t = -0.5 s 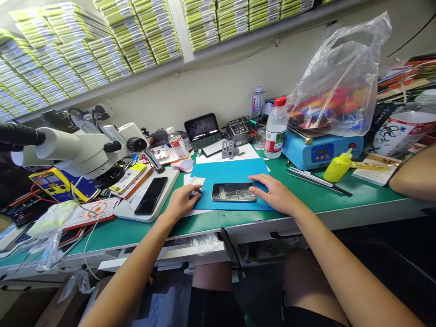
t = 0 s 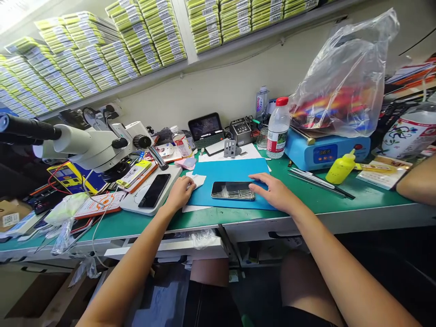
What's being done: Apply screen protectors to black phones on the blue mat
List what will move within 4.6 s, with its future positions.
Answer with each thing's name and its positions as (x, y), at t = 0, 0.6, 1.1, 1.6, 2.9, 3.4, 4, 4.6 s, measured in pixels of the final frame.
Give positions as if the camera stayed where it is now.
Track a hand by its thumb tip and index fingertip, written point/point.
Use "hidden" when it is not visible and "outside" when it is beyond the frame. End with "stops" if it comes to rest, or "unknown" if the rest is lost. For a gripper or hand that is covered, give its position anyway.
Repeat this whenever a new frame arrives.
small white cleaning wipe: (197, 181) (207, 185) (209, 191) (219, 190) (237, 188) (229, 185) (222, 185) (222, 182)
left hand: (195, 184)/(194, 187) (210, 192)/(212, 192) (200, 203)/(213, 196) (214, 202)/(226, 194) (240, 202)/(246, 194) (234, 204)/(240, 192) (226, 201)/(235, 188) (226, 199)/(232, 184)
right hand: (250, 184)/(246, 178) (250, 183)/(247, 177) (250, 184)/(246, 177) (252, 178)/(246, 177) (264, 170)/(249, 174) stops

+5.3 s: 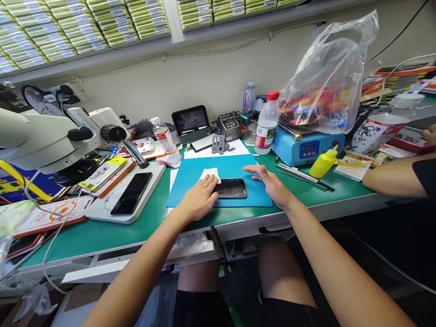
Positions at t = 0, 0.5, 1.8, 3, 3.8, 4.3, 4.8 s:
small white cleaning wipe: (211, 177) (222, 177) (235, 176) (220, 182) (235, 187) (197, 188) (201, 189)
left hand: (217, 192)/(219, 180) (227, 189)/(230, 181) (237, 187)/(241, 182) (230, 207)/(230, 187) (261, 221)/(245, 190) (210, 207)/(209, 195) (209, 209)/(209, 205)

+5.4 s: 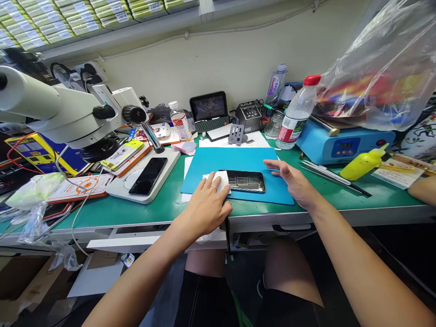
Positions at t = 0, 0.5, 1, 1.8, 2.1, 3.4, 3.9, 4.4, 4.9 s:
small white cleaning wipe: (217, 180) (233, 178) (236, 176) (241, 173) (251, 170) (228, 170) (256, 180) (243, 179) (222, 173)
left hand: (226, 201)/(226, 189) (238, 193)/(241, 184) (239, 192)/(241, 183) (246, 185)/(250, 180) (256, 183)/(256, 178) (227, 184)/(233, 176) (270, 201)/(272, 190) (258, 198)/(258, 183) (236, 187)/(233, 173)
right hand: (283, 163)/(261, 161) (286, 161)/(261, 163) (287, 161)/(262, 162) (286, 161)/(262, 163) (287, 160)/(262, 163) (292, 159)/(263, 163) (287, 159)/(261, 165) (285, 160)/(259, 165) (277, 163)/(261, 165)

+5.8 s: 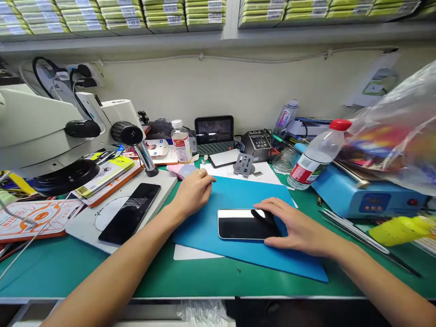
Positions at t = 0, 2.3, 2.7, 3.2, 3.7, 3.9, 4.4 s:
small white cleaning wipe: (204, 174) (220, 199) (220, 200) (221, 198) (218, 199) (213, 197) (220, 194)
left hand: (211, 183)/(216, 183) (221, 189)/(224, 189) (222, 191)/(224, 189) (224, 191)/(225, 190) (215, 189)/(222, 189) (214, 195)/(216, 189) (216, 195)/(213, 199)

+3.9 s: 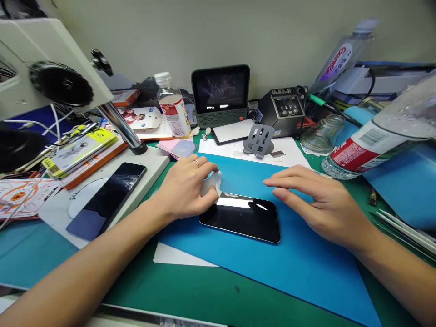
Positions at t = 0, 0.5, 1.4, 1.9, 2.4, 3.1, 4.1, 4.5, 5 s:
small white cleaning wipe: (212, 184) (215, 185) (219, 201) (220, 197) (209, 238) (230, 225) (223, 205) (264, 279) (252, 255)
left hand: (212, 183)/(217, 174) (215, 184)/(211, 189) (224, 183)/(221, 189) (216, 170)/(217, 174) (209, 208)/(206, 211) (238, 223)/(245, 190) (240, 216)/(234, 175) (271, 282)/(283, 234) (262, 245)/(274, 220)
right hand: (274, 186)/(263, 183) (229, 182)/(226, 179) (243, 186)/(240, 186) (246, 183)/(244, 181) (241, 218)/(239, 222) (244, 181)/(236, 183) (251, 175)/(236, 176) (255, 173)/(234, 173) (262, 169)/(237, 170)

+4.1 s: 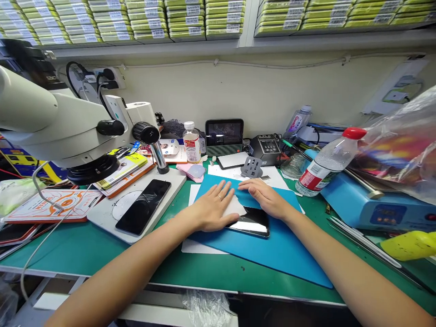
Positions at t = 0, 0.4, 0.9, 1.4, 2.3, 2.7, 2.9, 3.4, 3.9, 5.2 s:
black phone with silver edges: (242, 220) (242, 220) (242, 220) (242, 220) (238, 220) (236, 217) (245, 206) (242, 200) (241, 210) (237, 219)
small white cleaning wipe: (233, 207) (258, 240) (252, 230) (261, 233) (215, 179) (210, 186) (207, 189) stops
left hand: (242, 218)/(235, 192) (263, 255)/(270, 229) (257, 234)/(264, 221) (260, 245)/(274, 234) (216, 183)/(224, 179) (219, 190)/(231, 187) (232, 205)/(237, 183) (247, 221)/(241, 175) (246, 230)/(245, 188) (241, 234)/(245, 195)
right hand: (248, 189)/(238, 191) (251, 187)/(237, 189) (254, 186)/(238, 187) (252, 186)/(237, 189) (233, 210)/(228, 197) (221, 226)/(218, 204) (233, 212)/(237, 197) (241, 210)/(242, 187) (245, 220)/(244, 199) (242, 231)/(254, 225)

